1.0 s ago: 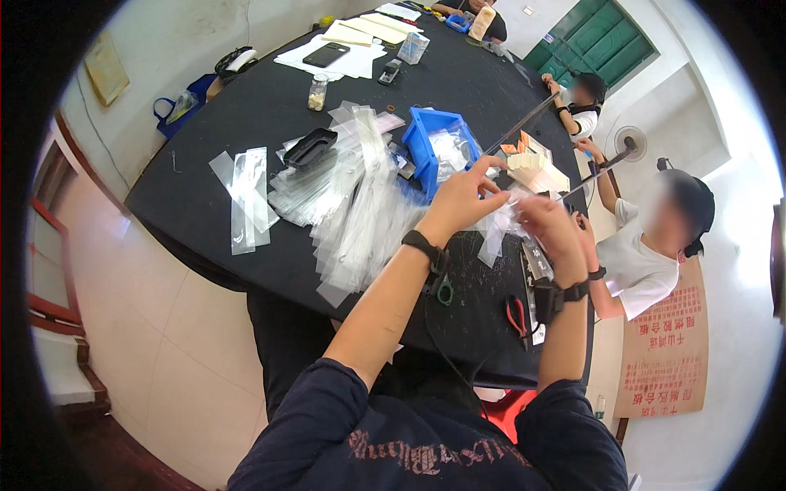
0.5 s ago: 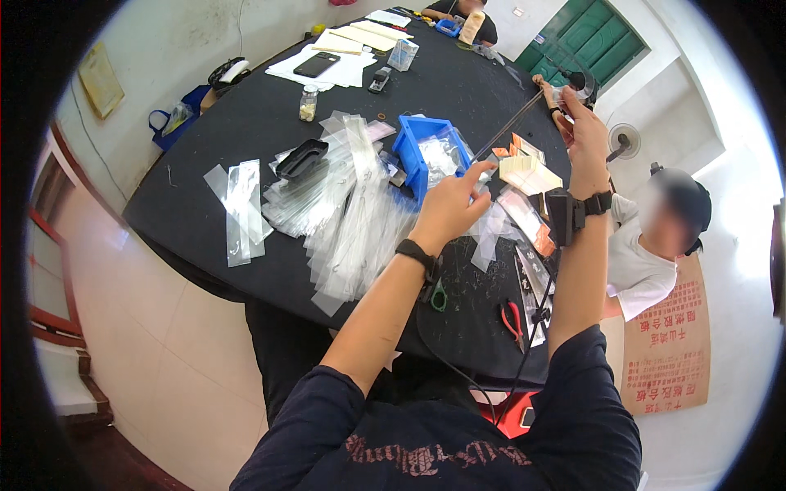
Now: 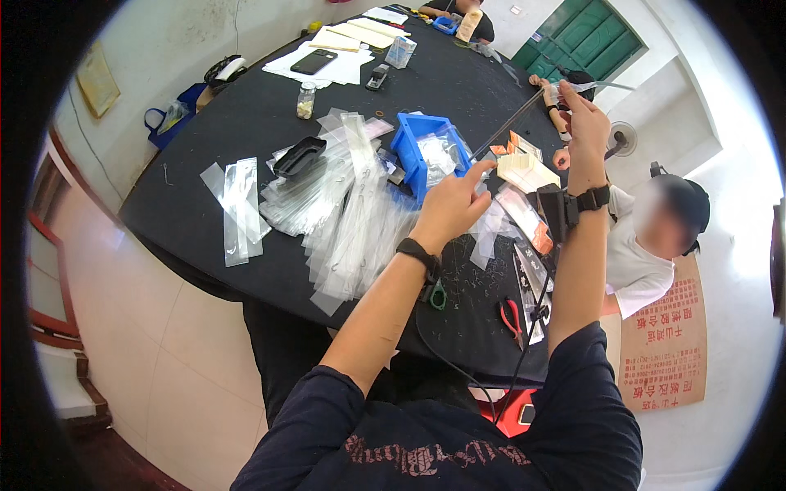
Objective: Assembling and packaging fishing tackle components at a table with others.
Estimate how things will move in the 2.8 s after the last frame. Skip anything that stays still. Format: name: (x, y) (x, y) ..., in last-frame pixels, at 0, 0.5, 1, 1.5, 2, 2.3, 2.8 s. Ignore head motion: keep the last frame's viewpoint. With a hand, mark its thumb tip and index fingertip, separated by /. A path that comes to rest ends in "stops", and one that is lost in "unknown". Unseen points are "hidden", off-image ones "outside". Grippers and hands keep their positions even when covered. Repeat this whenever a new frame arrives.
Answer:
clear plastic sleeve: (587, 86) (545, 95) (505, 123) (506, 122) (565, 77) (472, 119) (330, 306)
left hand: (486, 196)/(490, 167) (482, 195)/(492, 160) (468, 178)/(476, 179) (477, 185)/(484, 187) (490, 202)/(498, 210) (517, 315)/(518, 337) (409, 385)/(420, 396)
right hand: (563, 83)/(561, 93) (531, 101)/(539, 109) (482, 154)/(489, 158) (541, 85)/(549, 94) (603, 66)/(604, 74) (499, 119)/(498, 115) (394, 207)/(389, 206)

